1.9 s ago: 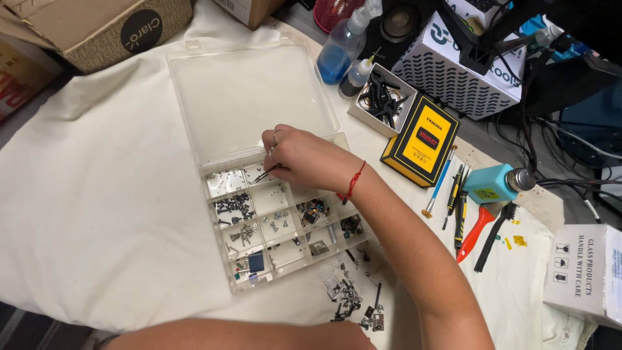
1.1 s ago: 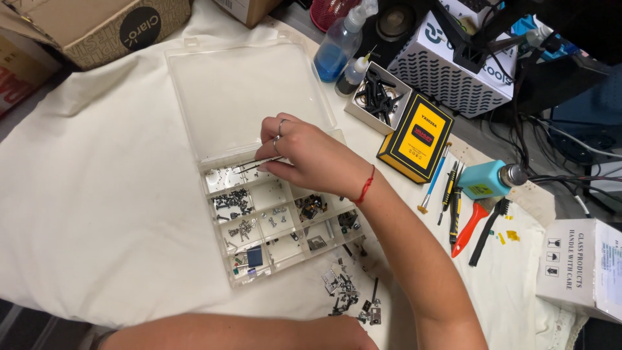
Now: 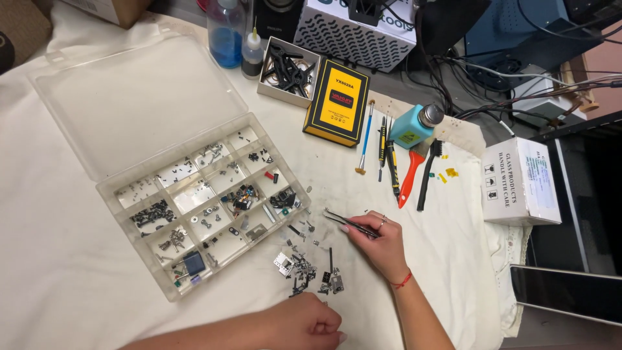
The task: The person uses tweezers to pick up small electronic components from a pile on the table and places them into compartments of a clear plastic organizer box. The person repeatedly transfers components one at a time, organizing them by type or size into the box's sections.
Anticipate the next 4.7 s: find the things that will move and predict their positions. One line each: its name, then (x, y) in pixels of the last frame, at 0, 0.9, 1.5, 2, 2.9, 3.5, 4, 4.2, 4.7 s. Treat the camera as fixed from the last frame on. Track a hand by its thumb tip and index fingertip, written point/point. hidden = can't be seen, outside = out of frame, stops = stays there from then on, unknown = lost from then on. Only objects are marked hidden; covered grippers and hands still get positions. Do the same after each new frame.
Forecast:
black curved-tip tweezers: (352, 224) (335, 217) (171, 192) (181, 189) (366, 220) (354, 219) (353, 221) stops
left hand: (342, 338)/(311, 333) (343, 339)/(312, 333) (343, 327)/(331, 326) (341, 329)/(329, 328) (343, 339)/(313, 334) (344, 339)/(316, 336) (345, 338)/(313, 333) stops
right hand: (345, 228)/(348, 222) (329, 221)/(330, 215) (164, 193)/(166, 190) (172, 196)/(179, 188) (360, 223)/(363, 216) (350, 223)/(354, 218) stops

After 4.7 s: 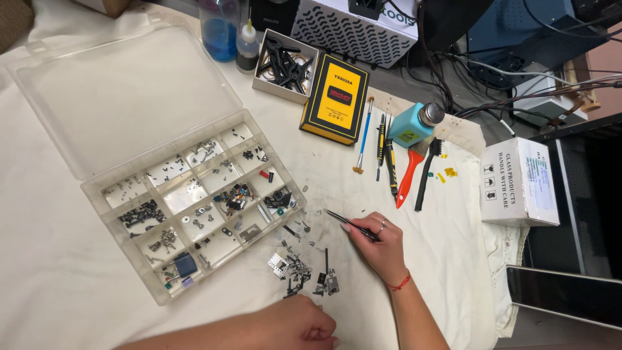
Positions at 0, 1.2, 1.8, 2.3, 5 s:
black curved-tip tweezers: (353, 226) (150, 185) (295, 182) (356, 223) (257, 182)
left hand: (336, 343)/(304, 338) (334, 329)/(325, 327) (313, 332)/(311, 334) (336, 346)/(306, 342) (319, 334)/(332, 338)
right hand: (346, 227)/(351, 223) (151, 185)/(153, 183) (287, 187)/(292, 180) (348, 226)/(353, 221) (247, 186)/(255, 177)

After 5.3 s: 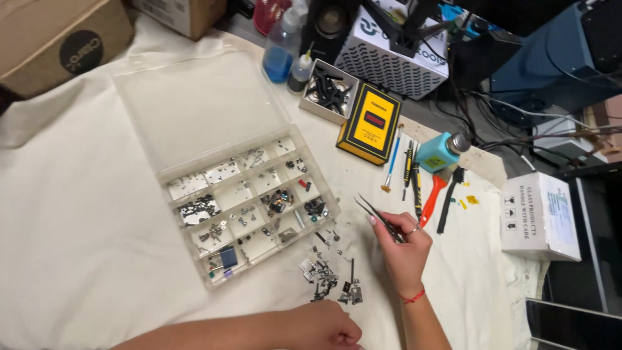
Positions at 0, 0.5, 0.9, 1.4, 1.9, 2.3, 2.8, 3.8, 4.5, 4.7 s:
black curved-tip tweezers: (380, 219) (370, 242) (370, 243) (376, 241) (260, 188) (220, 182) (378, 212) (374, 262) (375, 261) (365, 241)
left hand: (358, 349)/(332, 340) outside/(331, 342) (360, 349)/(330, 340) outside/(330, 343) (347, 334)/(340, 332) (346, 334)/(340, 337) (354, 347)/(334, 340) (358, 349)/(333, 343) stops
right hand: (372, 219)/(377, 215) (364, 242)/(369, 240) (364, 243)/(367, 242) (371, 241)/(373, 241) (252, 190)/(258, 188) (215, 184)/(220, 179) (368, 213)/(375, 211) (366, 261)/(373, 260) (367, 261)/(374, 261) (359, 242)/(367, 244)

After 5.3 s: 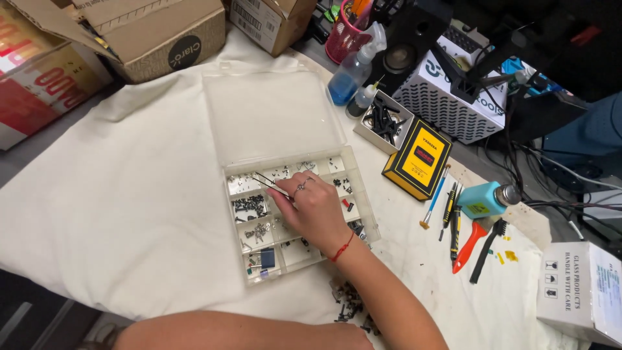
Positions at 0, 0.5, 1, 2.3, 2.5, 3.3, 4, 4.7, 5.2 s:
black curved-tip tweezers: (274, 187) (408, 223) (405, 279) (396, 262) (350, 238) (291, 195) (420, 285) (387, 296) (381, 293)
right hand: (272, 191)/(278, 188) (398, 224)/(407, 220) (397, 278)/(405, 274) (389, 263)/(396, 263) (340, 236)/(348, 233) (288, 200)/(296, 197) (415, 283)/(418, 285) (380, 297)/(388, 293) (375, 293)/(382, 290)

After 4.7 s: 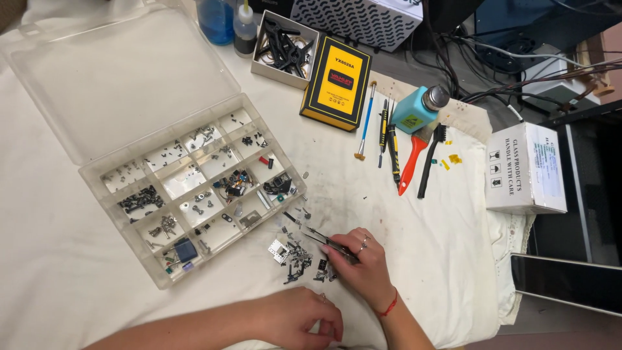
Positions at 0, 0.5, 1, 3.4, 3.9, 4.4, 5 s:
black curved-tip tweezers: (330, 244) (324, 243) (324, 242) (232, 134) (234, 125) (323, 172) (342, 221)
right hand: (324, 247)/(331, 240) (318, 245)/(324, 239) (320, 245)/(326, 242) (229, 139)/(232, 132) (228, 129)/(232, 123) (317, 176)/(324, 167) (335, 225)/(338, 216)

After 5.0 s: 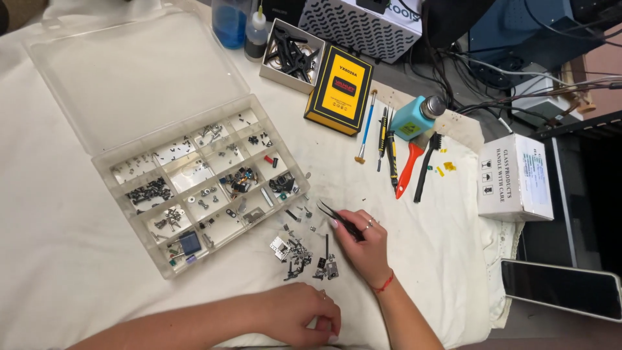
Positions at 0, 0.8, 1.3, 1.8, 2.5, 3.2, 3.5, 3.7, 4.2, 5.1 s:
black curved-tip tweezers: (340, 220) (327, 214) (349, 205) (280, 156) (254, 137) (392, 196) (419, 201) (421, 198) (398, 213) (396, 216)
left hand: (326, 337)/(334, 337) (329, 337)/(334, 337) (326, 336)/(333, 337) (319, 333)/(317, 334) (323, 332)/(328, 330) (312, 326)/(316, 329) (310, 327)/(331, 330) (315, 331)/(331, 333) (325, 342)/(328, 341) (327, 337)/(333, 339)
right hand: (334, 223)/(337, 215) (323, 216)/(326, 210) (346, 207)/(349, 201) (272, 157)/(273, 149) (250, 143)/(254, 132) (392, 203)/(394, 195) (422, 212)/(423, 205) (424, 208)/(427, 202) (397, 213)/(393, 209) (386, 215)/(389, 213)

